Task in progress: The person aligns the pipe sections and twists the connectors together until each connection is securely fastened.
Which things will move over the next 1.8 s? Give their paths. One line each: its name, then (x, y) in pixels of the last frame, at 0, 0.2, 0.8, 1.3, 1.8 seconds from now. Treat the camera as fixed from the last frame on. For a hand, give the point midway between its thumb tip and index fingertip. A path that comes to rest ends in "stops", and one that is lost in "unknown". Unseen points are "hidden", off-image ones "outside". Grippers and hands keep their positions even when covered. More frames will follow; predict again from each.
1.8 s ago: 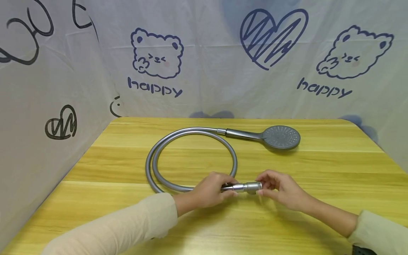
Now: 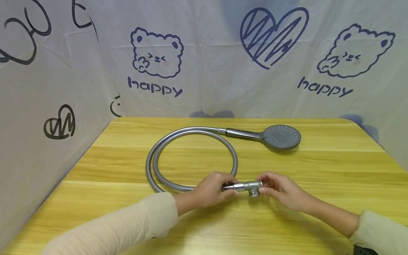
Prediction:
chrome T-shaped valve connector: (253, 187) (253, 187) (254, 187) (258, 179) hidden
left hand: (235, 188) (235, 188) (235, 187) (241, 181) unknown
right hand: (253, 183) (253, 183) (253, 183) (257, 174) unknown

